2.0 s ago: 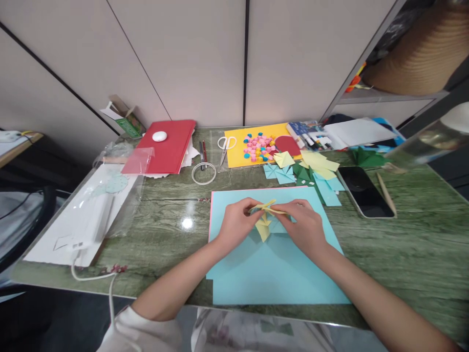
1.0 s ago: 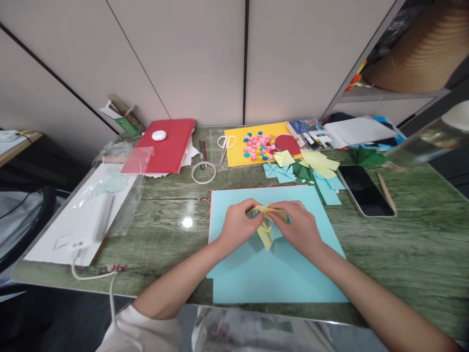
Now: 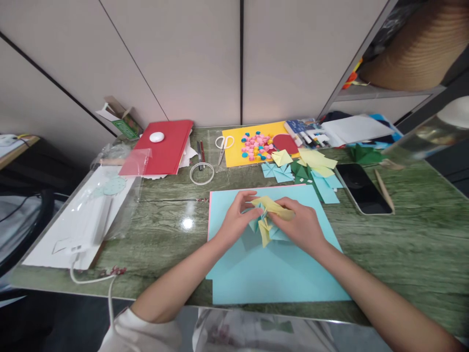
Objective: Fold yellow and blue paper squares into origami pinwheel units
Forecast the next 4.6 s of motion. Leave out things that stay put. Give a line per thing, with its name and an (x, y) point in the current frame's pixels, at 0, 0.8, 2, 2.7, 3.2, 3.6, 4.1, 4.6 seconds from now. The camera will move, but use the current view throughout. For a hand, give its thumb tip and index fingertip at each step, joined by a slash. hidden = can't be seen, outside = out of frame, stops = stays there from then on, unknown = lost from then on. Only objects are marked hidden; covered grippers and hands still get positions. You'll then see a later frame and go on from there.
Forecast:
yellow and blue origami pinwheel: (266, 218) (269, 216) (264, 209) (264, 209) (260, 209) (264, 213) (267, 217) (267, 226)
thin white tape roll: (202, 173) (202, 173) (202, 173) (202, 173) (202, 173) (202, 173) (200, 174) (254, 200)
left hand: (267, 211)/(263, 196) (272, 218)/(272, 206) (264, 211)/(264, 206) (263, 213)/(264, 203) (257, 206)/(259, 197) (256, 206)/(254, 193) (207, 184)/(210, 182) (257, 210)/(258, 209)
right hand: (277, 213)/(275, 211) (281, 212)/(279, 207) (278, 211)/(277, 210) (279, 210)/(280, 211) (280, 210)/(279, 210) (282, 206)/(281, 207) (284, 204)/(283, 206) (282, 213)/(281, 215)

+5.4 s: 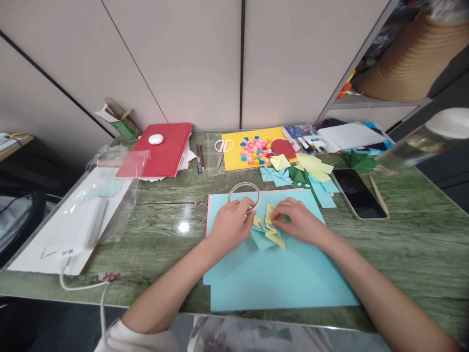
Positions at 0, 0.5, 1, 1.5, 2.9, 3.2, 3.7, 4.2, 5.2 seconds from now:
thin white tape roll: (244, 198) (250, 200) (263, 204) (260, 200) (253, 197) (253, 202) (254, 203) (257, 209) (218, 177)
left hand: (257, 213)/(258, 210) (266, 220)/(262, 214) (273, 226)/(279, 210) (269, 222)/(276, 211) (265, 219)/(271, 207) (267, 223)/(273, 210) (265, 226)/(275, 214) (269, 231)/(279, 220) (230, 187)/(232, 180)
right hand: (277, 221)/(277, 223) (289, 211)/(285, 206) (283, 219)/(279, 204) (283, 215)/(283, 212) (286, 217)/(277, 205) (286, 217)/(278, 208) (282, 218)/(280, 218) (283, 222)/(285, 226) (287, 204)/(288, 184)

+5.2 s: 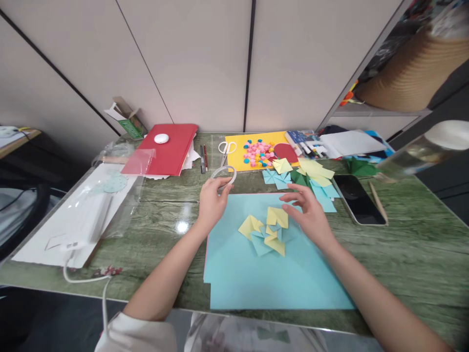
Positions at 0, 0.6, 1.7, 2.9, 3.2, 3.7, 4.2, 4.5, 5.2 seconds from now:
yellow and blue origami pinwheel: (267, 233) (264, 225) (267, 226) (265, 219) stops
left hand: (234, 187)/(236, 181) (265, 212)/(261, 192) (274, 221)/(265, 225) (267, 213)/(262, 202) stops
right hand: (289, 205)/(291, 187) (281, 214)/(278, 191) (281, 230)/(286, 208) (278, 223)/(269, 213) (277, 224)/(269, 212) (280, 218)/(267, 212) (277, 219)/(265, 212) (278, 221)/(266, 211) (277, 223)/(266, 213)

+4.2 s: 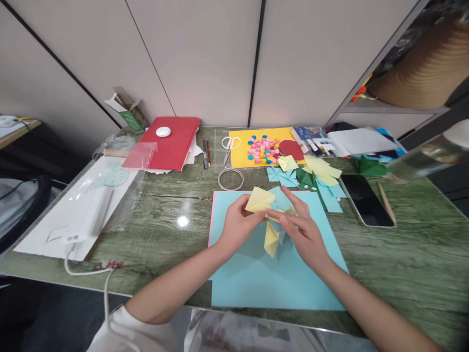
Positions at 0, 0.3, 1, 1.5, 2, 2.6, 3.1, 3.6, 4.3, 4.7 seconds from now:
yellow and blue origami pinwheel: (270, 218) (271, 218) (271, 218) (269, 224) (267, 224) (274, 235) (273, 233) (271, 233) (270, 233) (282, 220)
left hand: (270, 212)/(267, 201) (270, 212)/(268, 201) (270, 212)/(268, 201) (271, 218)/(270, 207) (271, 218)/(269, 208) (279, 233)/(278, 219) (283, 232)/(277, 215) (281, 230)/(278, 214) (281, 229)/(276, 212) (286, 225)/(276, 222)
right hand: (284, 219)/(270, 211) (284, 220)/(271, 210) (283, 223)/(271, 212) (287, 222)/(273, 215) (285, 221)/(281, 207) (281, 229)/(279, 197) (285, 228)/(281, 194) (284, 221)/(283, 195) (283, 222)/(280, 198) (294, 212)/(299, 192)

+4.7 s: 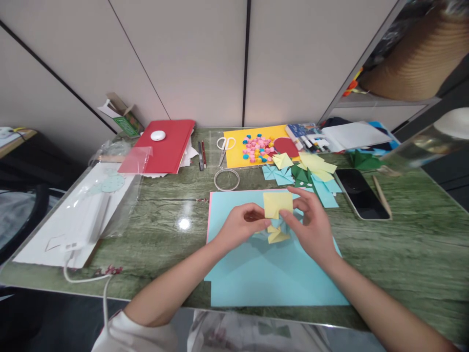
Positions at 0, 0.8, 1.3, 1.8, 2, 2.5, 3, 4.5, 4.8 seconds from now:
yellow and blue origami pinwheel: (276, 218) (267, 211) (268, 209) (270, 210) (271, 209) (270, 209) stops
left hand: (279, 223)/(271, 220) (269, 219)/(267, 215) (261, 213)/(267, 213) (269, 220)/(272, 215) (269, 220)/(272, 215) (269, 218)/(270, 216) (269, 219)/(270, 217) (264, 206)/(263, 208) (276, 221)/(274, 222)
right hand: (287, 209)/(292, 189) (279, 216)/(281, 221) (280, 216)/(278, 219) (280, 219)/(277, 218) (279, 218)/(277, 218) (279, 218)/(277, 218) (280, 218)/(277, 219) (286, 207)/(285, 210) (280, 212)/(281, 216)

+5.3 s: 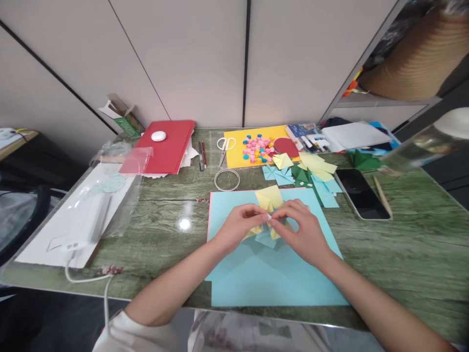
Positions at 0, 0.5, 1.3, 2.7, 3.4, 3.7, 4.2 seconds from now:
yellow and blue origami pinwheel: (267, 217) (275, 232) (267, 226) (266, 227) (266, 226) (266, 213) (275, 216)
left hand: (275, 216)/(272, 220) (279, 227)/(276, 229) (271, 217)/(269, 218) (270, 217)/(269, 218) (270, 217)/(268, 218) (266, 209)/(265, 211) (274, 221)/(276, 224)
right hand: (276, 219)/(278, 223) (327, 182)/(329, 188) (296, 189)/(294, 190) (296, 190)/(295, 190) (327, 178)/(324, 178) (287, 209)/(283, 201) (285, 213)/(281, 209)

